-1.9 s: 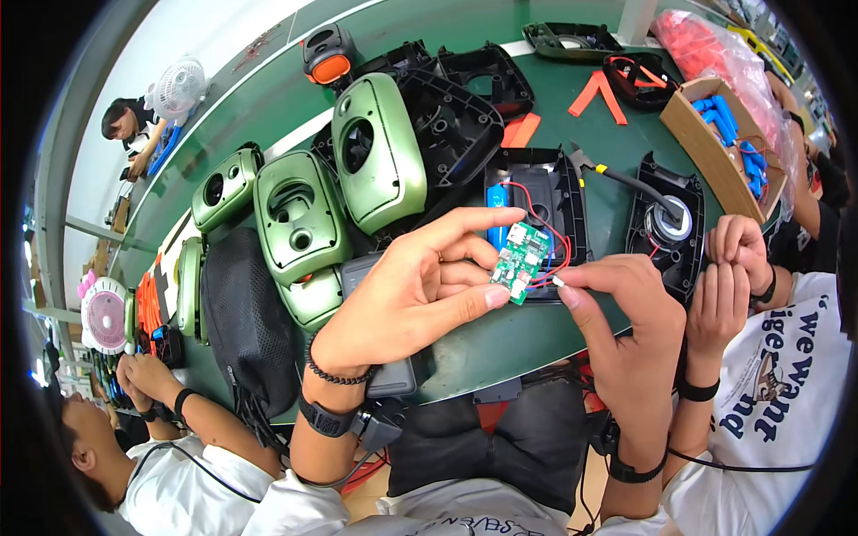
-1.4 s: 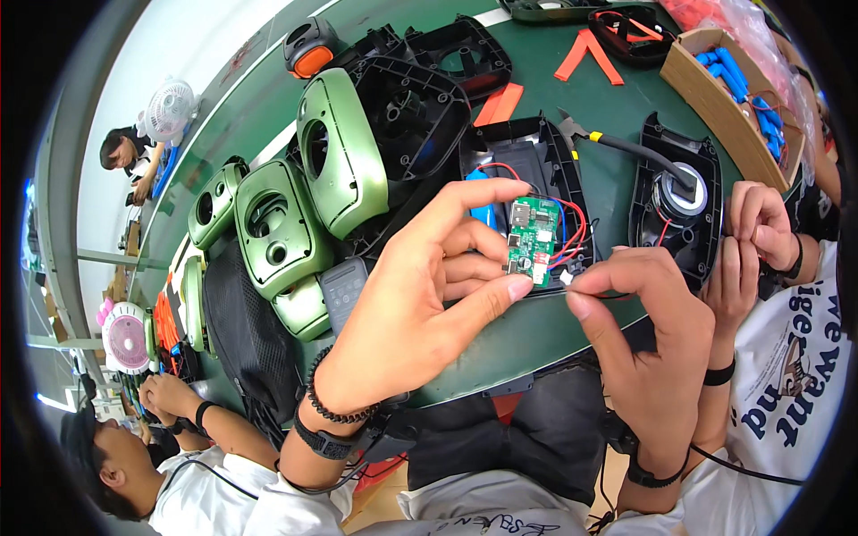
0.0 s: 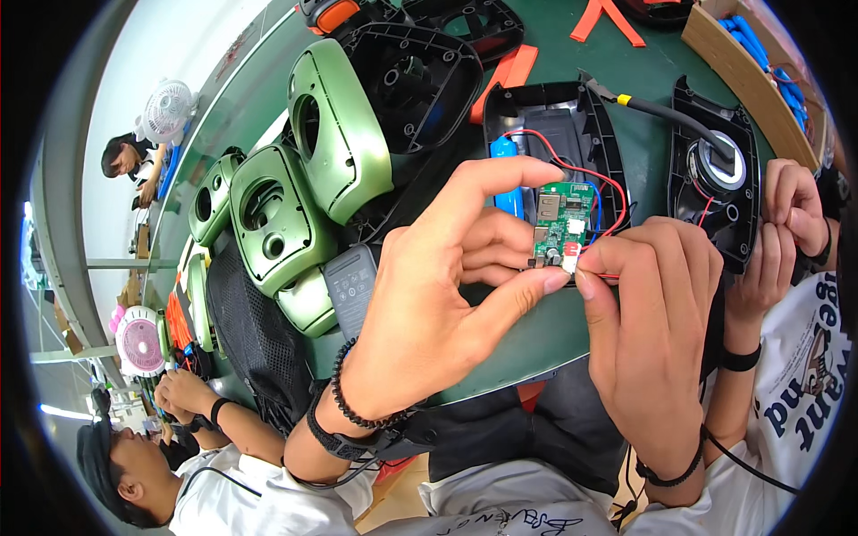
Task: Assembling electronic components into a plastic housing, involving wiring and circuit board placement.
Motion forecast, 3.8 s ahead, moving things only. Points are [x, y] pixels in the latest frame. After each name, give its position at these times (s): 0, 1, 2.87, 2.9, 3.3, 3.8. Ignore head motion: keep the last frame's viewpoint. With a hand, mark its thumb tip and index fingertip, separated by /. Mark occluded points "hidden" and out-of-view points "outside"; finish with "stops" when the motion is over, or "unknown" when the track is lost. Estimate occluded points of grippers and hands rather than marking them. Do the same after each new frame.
green circuit board with wires: [563, 225] [560, 207] [542, 177] [544, 177] [558, 185] [571, 262]
black-handled cutting pliers: [622, 99] [622, 99] [622, 99] [622, 99] [618, 103] [629, 31]
left hand: [554, 285]/[540, 170] [545, 241]/[543, 166] [519, 210]/[499, 192] [522, 212]/[501, 196] [547, 225]/[527, 177] [584, 310]/[582, 226]
right hand: [586, 278]/[598, 261] [616, 267]/[638, 244] [632, 397]/[641, 396] [662, 394]/[676, 395] [646, 118]/[643, 95] [657, 46]/[654, 28]

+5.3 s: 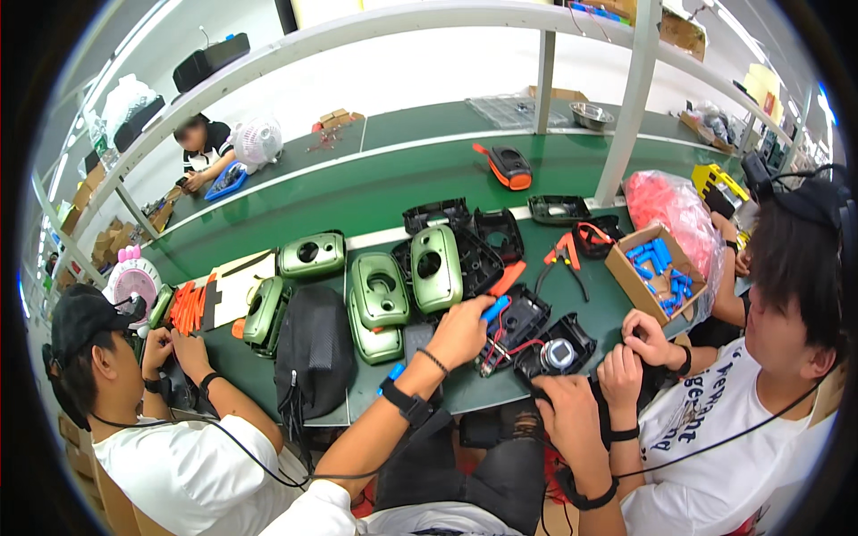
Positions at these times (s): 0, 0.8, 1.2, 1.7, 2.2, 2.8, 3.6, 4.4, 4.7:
black housing half with blue battery: [512, 326] [521, 334] [526, 329] [524, 329] [512, 336] [511, 334] [507, 341] [499, 336] [499, 337]
black housing half with speaker: [556, 354] [537, 381] [528, 382] [518, 384] stops
left hand: [484, 319]/[492, 300] [494, 327]/[507, 306] [501, 314]/[511, 293] [496, 335]/[495, 310] [495, 327]/[494, 322] [495, 321]/[491, 314] [490, 325]/[489, 320] [477, 339]/[474, 312] [475, 340]/[471, 309]
right hand: [540, 404]/[538, 383] [515, 424]/[511, 405] [507, 415]/[496, 401] [512, 387]/[517, 372] [507, 338]/[506, 312] [502, 330]/[503, 311] [502, 334]/[503, 318] [507, 325]/[506, 312] [510, 326]/[506, 311]

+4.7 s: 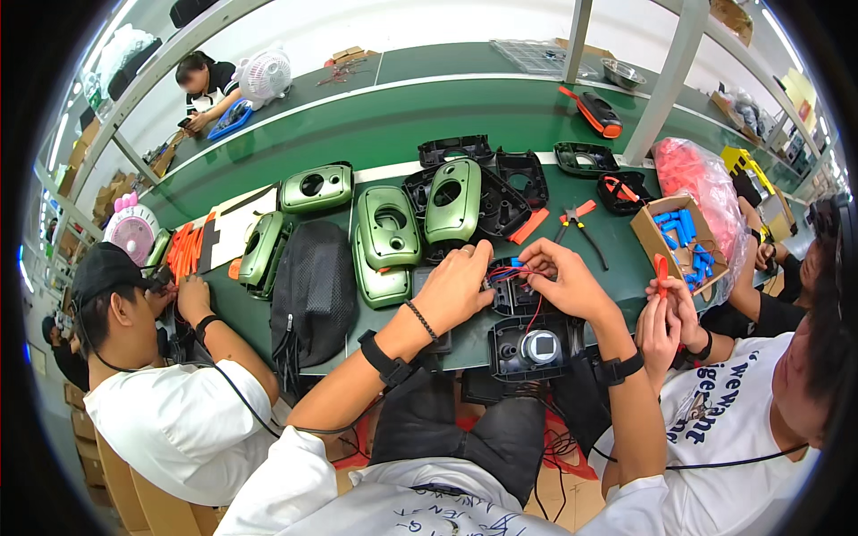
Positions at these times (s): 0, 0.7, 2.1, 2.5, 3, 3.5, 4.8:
green circuit board with wires: hidden [487, 286] [515, 301] [521, 284] stops
black housing half with blue battery: [513, 289] [532, 282] [532, 282] [530, 287] [547, 275] [545, 270] [543, 269]
left hand: [488, 290]/[486, 256] [490, 306]/[493, 261] [501, 324]/[507, 289] [501, 318]/[496, 251] [496, 304]/[497, 256] [494, 301]/[495, 254] [496, 308]/[495, 256]
right hand: [527, 279]/[524, 262] [548, 331]/[558, 304] [521, 287]/[537, 269] [527, 274]/[541, 260] [528, 282]/[544, 262] [526, 280]/[542, 258] [522, 276]/[537, 254]

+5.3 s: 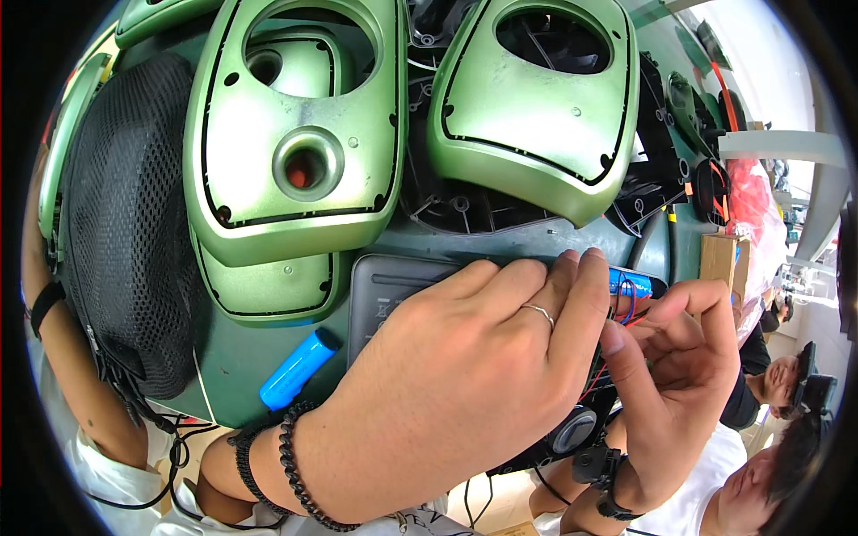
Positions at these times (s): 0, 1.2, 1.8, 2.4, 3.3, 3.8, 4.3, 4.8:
green circuit board with wires: [597, 362] [523, 409] stops
black housing half with blue battery: [630, 303] [599, 317] [596, 306] [544, 337] [544, 352] [544, 352] [544, 352] [544, 344]
black housing half with speaker: [564, 431] [564, 431] [542, 381] [589, 319] [624, 365] stops
orange oval plastic cover: hidden hidden hidden hidden [103, 137] hidden [521, 479] [516, 436]
left hand: [528, 365]/[578, 256] [501, 343]/[572, 225] [511, 289]/[559, 247] [455, 371]/[490, 349] [79, 142]/[81, 128] unknown
right hand: [605, 330]/[659, 308] [693, 424]/[709, 410] [538, 440]/[583, 404] [601, 368]/[639, 337] [681, 403]/[725, 369] [632, 491]/[677, 478] [539, 479]/[551, 473] [556, 442]/[559, 438]

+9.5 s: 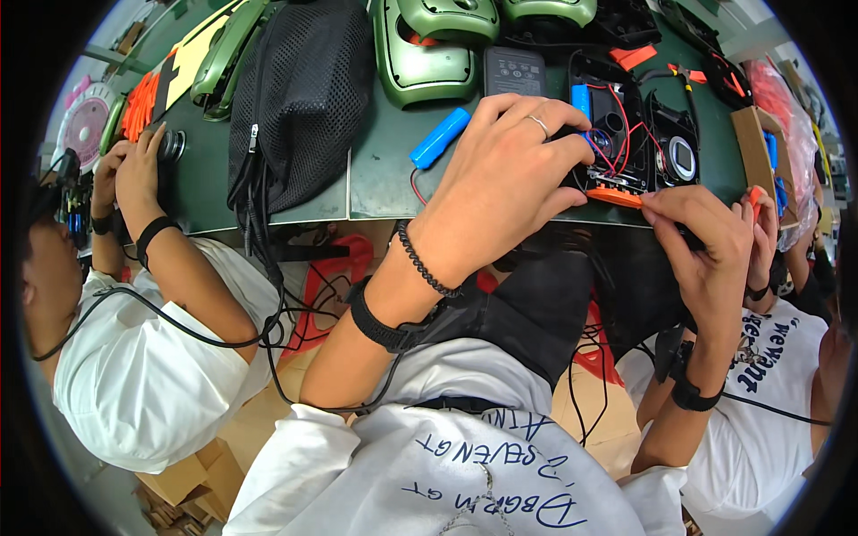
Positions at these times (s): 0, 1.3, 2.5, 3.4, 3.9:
black housing half with blue battery: hidden [604, 127] [604, 127] [619, 123] [622, 112]
orange oval plastic cover: [615, 197] [610, 200] [609, 241] [665, 211] [646, 212]
right hand: [653, 212]/[652, 200] [641, 222]/[646, 202] [613, 274]/[626, 239] [668, 225]/[681, 197] [659, 227]/[663, 192]

